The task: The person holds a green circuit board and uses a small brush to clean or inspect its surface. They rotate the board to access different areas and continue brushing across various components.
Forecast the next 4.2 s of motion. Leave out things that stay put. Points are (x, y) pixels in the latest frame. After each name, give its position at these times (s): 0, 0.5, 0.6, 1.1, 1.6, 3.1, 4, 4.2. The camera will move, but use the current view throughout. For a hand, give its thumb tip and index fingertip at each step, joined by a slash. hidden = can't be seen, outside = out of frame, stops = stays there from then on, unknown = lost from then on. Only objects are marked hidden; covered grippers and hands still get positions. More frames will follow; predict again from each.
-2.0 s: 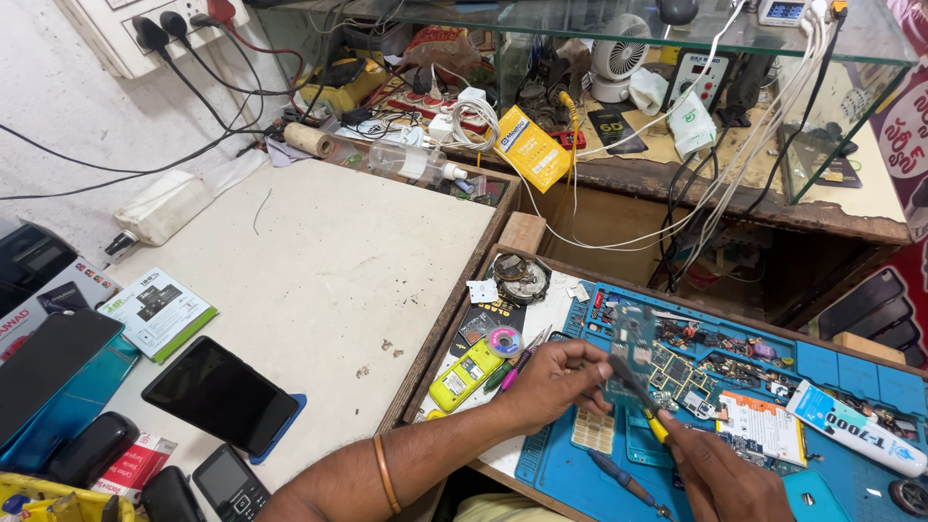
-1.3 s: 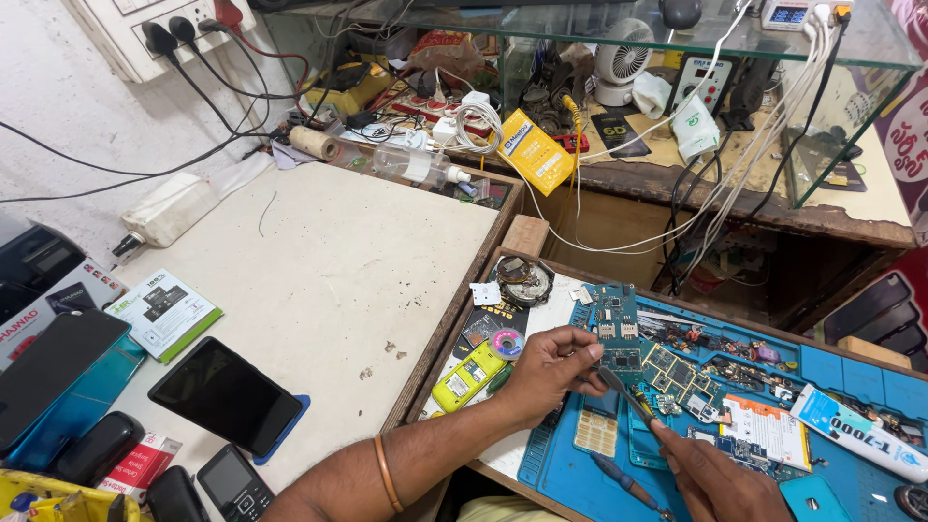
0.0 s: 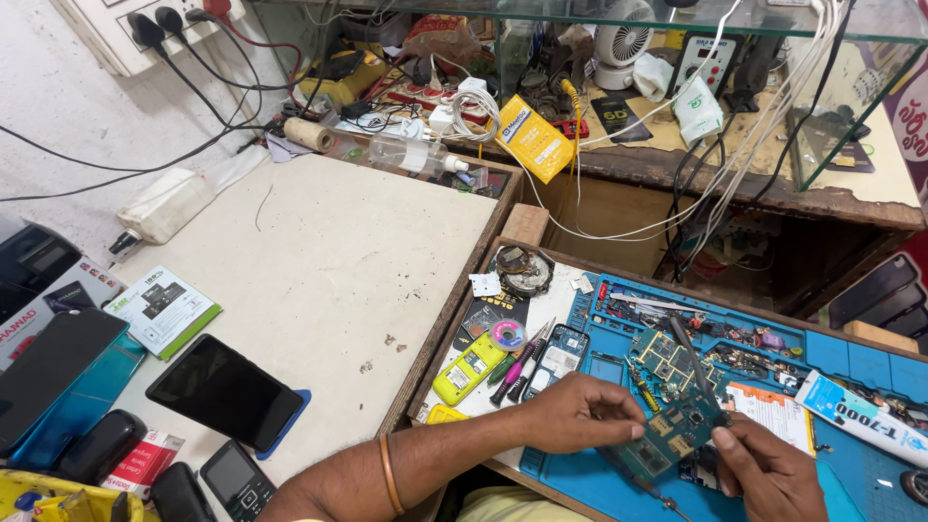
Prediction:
green circuit board: (668, 436) (666, 434) (654, 426) (645, 423) (657, 411) stops
grey and white toothbrush: (706, 389) (703, 392) (696, 388) (716, 389) (734, 393) stops
left hand: (633, 436)/(640, 431) (630, 423)/(637, 424) (628, 402)/(632, 408) (625, 389)/(628, 396) (614, 363)/(634, 381) stops
right hand: (724, 433)/(708, 425) (721, 437)/(709, 427) (713, 445)/(705, 435) (683, 464)/(699, 413) (686, 463)/(708, 406) (685, 457)/(713, 410) stops

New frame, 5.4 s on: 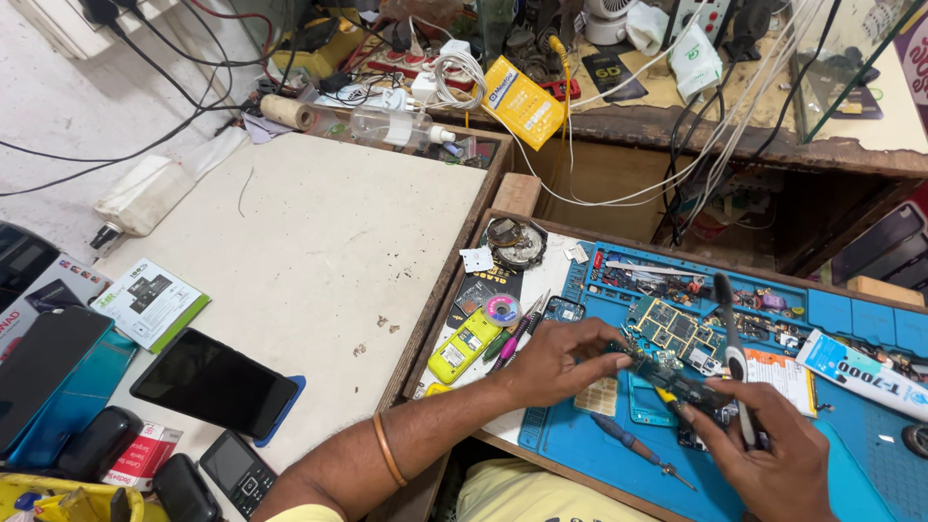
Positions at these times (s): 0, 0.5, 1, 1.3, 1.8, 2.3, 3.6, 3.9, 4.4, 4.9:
green circuit board: (670, 380) (671, 386) (672, 384) (672, 373) (676, 380) (671, 376) (671, 384) (672, 383) (672, 382) (657, 355)
grey and white toothbrush: (735, 358) (744, 367) (729, 363) (741, 351) (664, 333) (643, 312) (647, 314) (650, 315) (651, 313) (700, 369)
left hand: (621, 363)/(624, 349) (626, 405)/(632, 384) (628, 394)/(638, 379) (623, 371)/(626, 363) (631, 379)/(637, 375) (629, 386)/(636, 382) (632, 396)/(639, 392) (631, 394)/(640, 391) (629, 388)/(642, 377) (622, 361)/(632, 359)
right hand: (693, 420)/(714, 381) (723, 420)/(727, 400) (707, 427)/(714, 399) (703, 411)/(724, 373) (690, 401)/(691, 404) (690, 409)/(683, 399) (690, 411)/(686, 403) (694, 414)/(688, 401) (691, 411)/(689, 404) (695, 403)/(688, 394)

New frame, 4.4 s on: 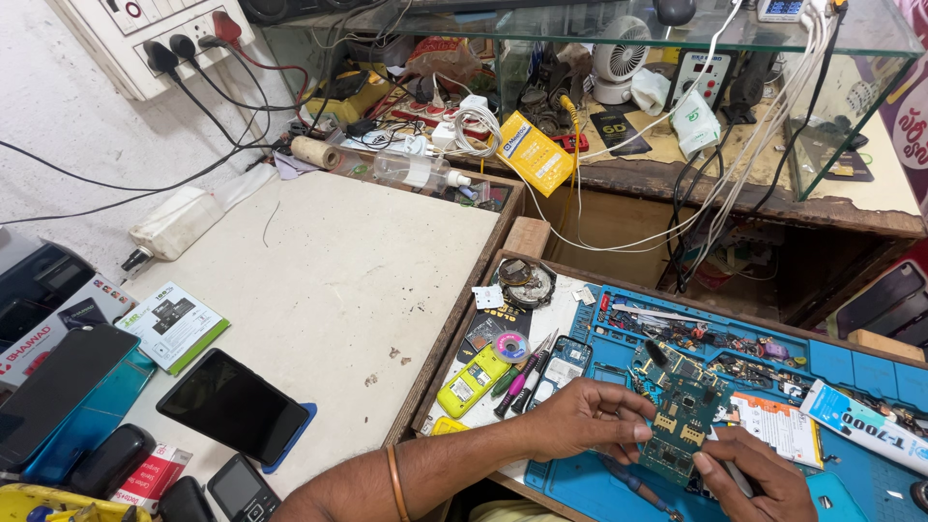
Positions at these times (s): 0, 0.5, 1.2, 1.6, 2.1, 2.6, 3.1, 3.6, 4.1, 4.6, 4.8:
green circuit board: (680, 428) (664, 398) (631, 340) (628, 346) (646, 391) (652, 450) (662, 419) stops
grey and white toothbrush: (658, 358) (708, 417) (692, 417) (743, 408) (755, 390) (717, 413) (738, 403) stops
left hand: (637, 430)/(650, 420) (630, 402)/(640, 401) (606, 358)/(615, 354) (604, 360)/(609, 356) (616, 383)/(625, 385) (631, 422)/(636, 428) (622, 377)/(640, 390) (618, 371)/(639, 394) stops
right hand: (699, 459)/(698, 452) (703, 451)/(696, 442) (707, 458)/(702, 422) (746, 442)/(753, 408) (747, 443)/(739, 409) (687, 494)/(695, 426) (689, 473)/(712, 418) (692, 470)/(717, 414) (686, 471)/(715, 417) (692, 473)/(715, 416) (693, 474)/(713, 416)

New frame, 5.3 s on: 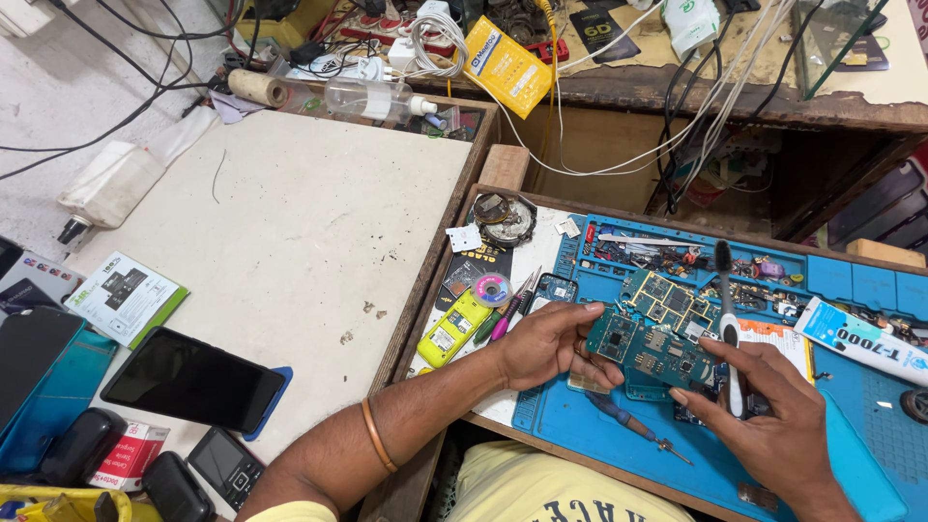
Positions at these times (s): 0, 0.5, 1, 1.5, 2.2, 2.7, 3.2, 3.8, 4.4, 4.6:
left hand: (595, 303)/(627, 331) (593, 306)/(624, 334) (595, 306)/(622, 335) (598, 297)/(623, 306) (597, 299)/(629, 312) (597, 301)/(626, 309) (598, 303)/(629, 309) stops

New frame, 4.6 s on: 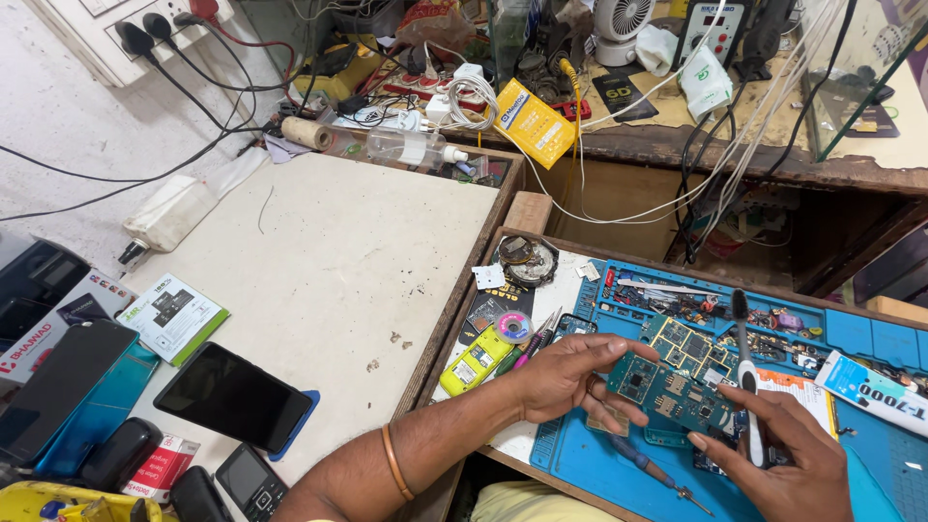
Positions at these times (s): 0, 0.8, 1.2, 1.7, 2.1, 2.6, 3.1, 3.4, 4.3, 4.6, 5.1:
green circuit board: (671, 394) (672, 393) (672, 396) (671, 392) (669, 391) (668, 388) (637, 338) (630, 320) (638, 331) stops
grey and white toothbrush: (747, 376) (746, 377) (745, 378) (745, 376) (742, 375) (754, 372) (716, 389) (679, 402) (724, 437) stops
left hand: (616, 342)/(651, 357) (616, 341)/(652, 355) (616, 342)/(652, 356) (616, 341)/(651, 353) (615, 340)/(650, 353) (612, 337)/(646, 351) (584, 302)/(612, 306) (578, 294)/(606, 296) (591, 298)/(616, 303) stops
right hand: (696, 442)/(723, 390) (698, 447)/(722, 386) (698, 450)/(719, 388) (694, 437)/(721, 388) (694, 436)/(718, 388) (744, 414)/(734, 386) (734, 445)/(724, 405) (711, 467)/(705, 431) outside outside outside/(645, 512)

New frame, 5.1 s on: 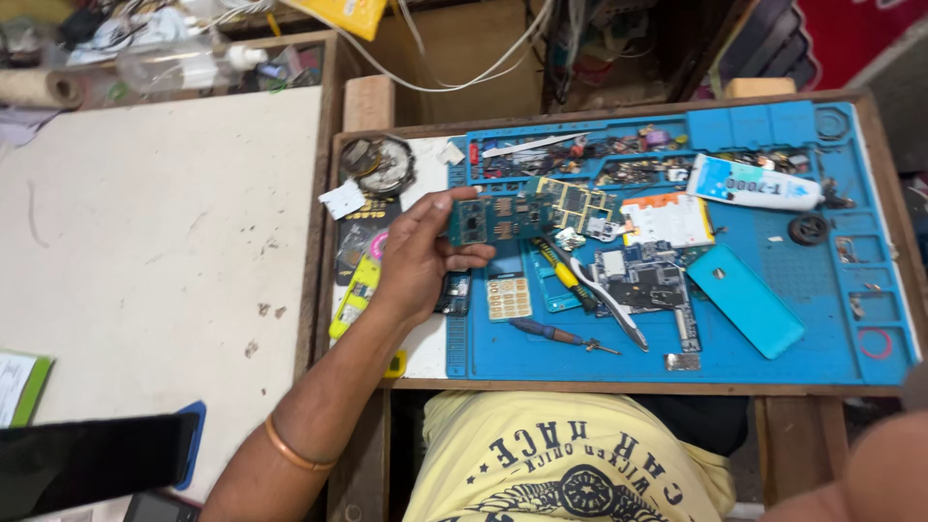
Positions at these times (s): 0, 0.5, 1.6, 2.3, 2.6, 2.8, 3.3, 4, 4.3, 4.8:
green circuit board: (502, 219) (482, 207) (473, 210) (475, 215) (488, 222) (505, 233) (525, 278) (537, 282) stops
grey and white toothbrush: (608, 299) (608, 299) (610, 265) (677, 229) (688, 218) (642, 233) (599, 248) (603, 264) (606, 270) (613, 260)
yellow and black screwdriver: (563, 271) (563, 271) (577, 260) (651, 233) (657, 227) (655, 229) stops
left hand: (442, 198)/(472, 193) (418, 191)/(450, 186) (406, 195)/(438, 189) (409, 200)/(440, 196) (423, 204)/(453, 198) (436, 214)/(470, 209) (453, 255)/(488, 250) (472, 257)/(505, 257) (472, 261)/(505, 250) (475, 262)/(508, 267)
right hand: (549, 491)/(502, 474) (589, 289)/(616, 266) (606, 286)/(602, 253) (644, 250)/(666, 236) (659, 246)/(676, 227) (629, 262)/(622, 233) (561, 312)/(574, 235) (566, 323)/(578, 258) (574, 322)/(586, 258) (577, 319)/(592, 256)

